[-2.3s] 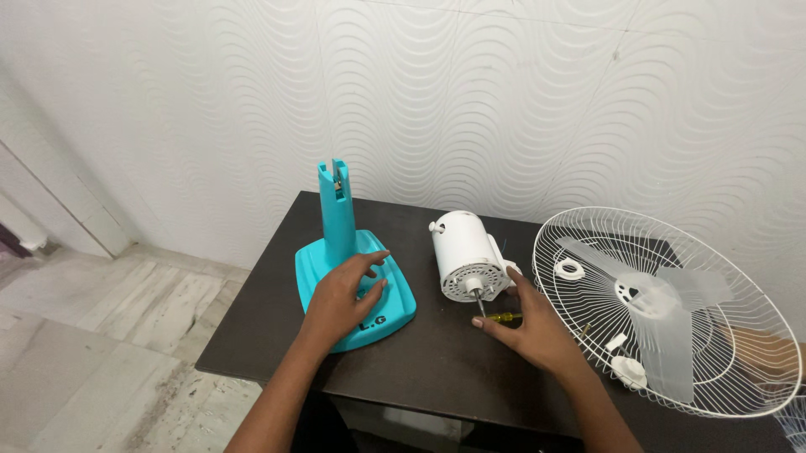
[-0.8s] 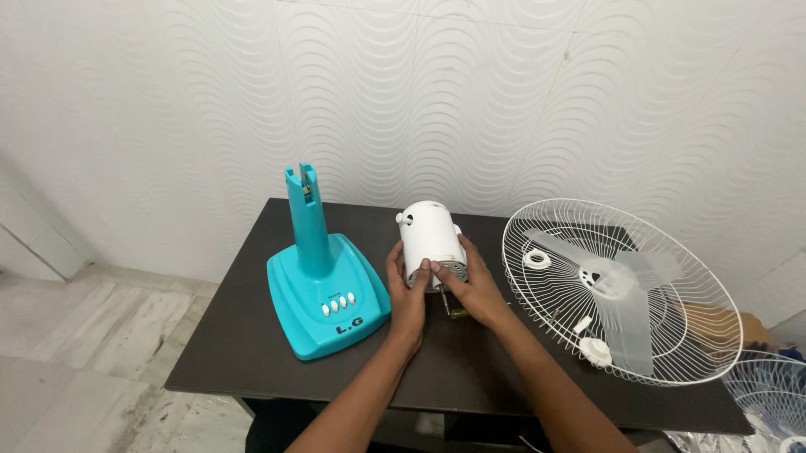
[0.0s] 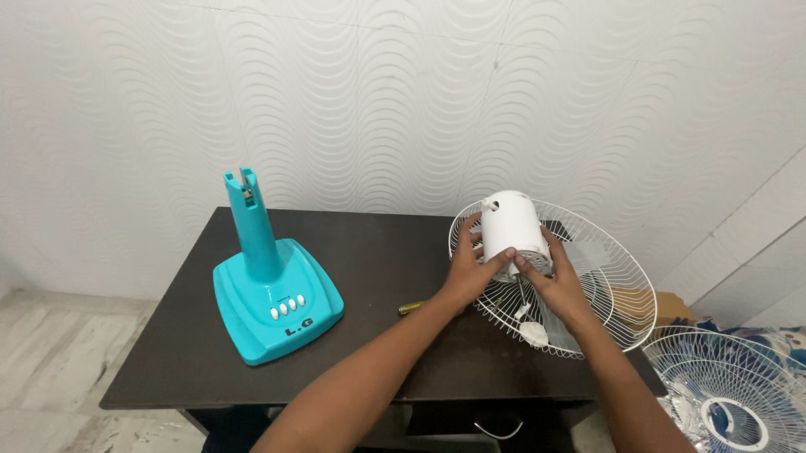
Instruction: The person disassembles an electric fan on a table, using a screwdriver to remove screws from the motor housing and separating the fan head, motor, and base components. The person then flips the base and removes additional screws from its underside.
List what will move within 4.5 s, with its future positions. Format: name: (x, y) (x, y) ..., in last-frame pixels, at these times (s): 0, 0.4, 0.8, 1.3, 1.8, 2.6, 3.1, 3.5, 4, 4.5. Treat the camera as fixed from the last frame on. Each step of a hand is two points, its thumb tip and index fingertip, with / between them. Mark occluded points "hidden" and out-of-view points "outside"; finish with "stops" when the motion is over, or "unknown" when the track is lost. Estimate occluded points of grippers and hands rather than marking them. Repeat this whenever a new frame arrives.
white fan motor housing: (514, 233) (505, 242) (498, 242) (486, 260) stops
turquoise fan base with black underside: (273, 289) (273, 289) (273, 289) (273, 289) (273, 289) (305, 266) (354, 269) (350, 277) (349, 274) (333, 255)
left hand: (513, 251)/(479, 213) (510, 256)/(475, 222) (505, 258)/(469, 227) (426, 268)/(423, 237) (262, 263)/(217, 221) (316, 264)/(304, 236) (359, 237)/(359, 219) (389, 169)/(388, 158) (289, 264)/(288, 258) (305, 212)/(293, 206)
right hand: (515, 258)/(541, 228) (509, 269)/(532, 237) (505, 275)/(527, 241) (505, 283)/(524, 248) (408, 321)/(394, 296) (403, 334)/(386, 317) (384, 349)/(387, 299) (385, 352)/(383, 307) (386, 342)/(384, 299) (416, 335)/(392, 305)

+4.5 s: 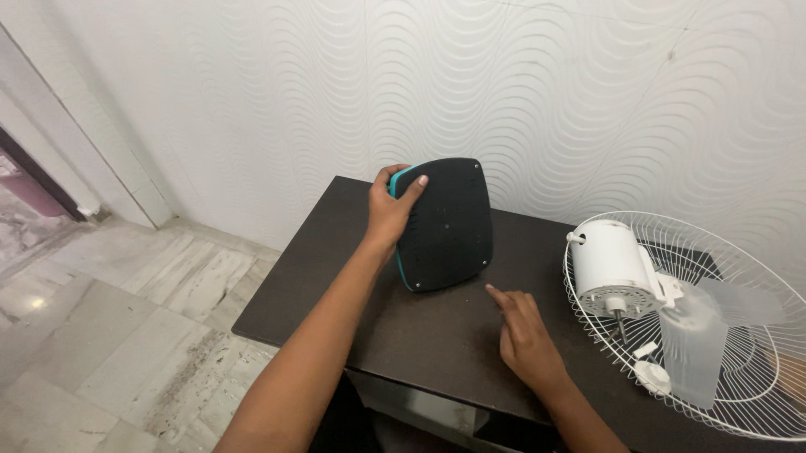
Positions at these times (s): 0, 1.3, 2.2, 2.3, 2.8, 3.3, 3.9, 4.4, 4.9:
turquoise fan base with black underside: (443, 225) (483, 214) (482, 225) stops
yellow-handled screwdriver: hidden (499, 305) (497, 313) (496, 313) (478, 298) (479, 303) (478, 299) (471, 295) (468, 296)
left hand: (425, 179)/(413, 171) (473, 264)/(461, 242) (472, 269)/(461, 237) (471, 269)/(462, 236) (469, 264)/(460, 240) stops
right hand: (510, 324)/(493, 288) (493, 313)/(491, 300) (488, 317)/(488, 302) (489, 315)/(489, 301) (484, 304)/(503, 319) (475, 310)/(482, 297) (475, 303)/(487, 302) (478, 310)/(478, 295) (483, 310)/(479, 296)

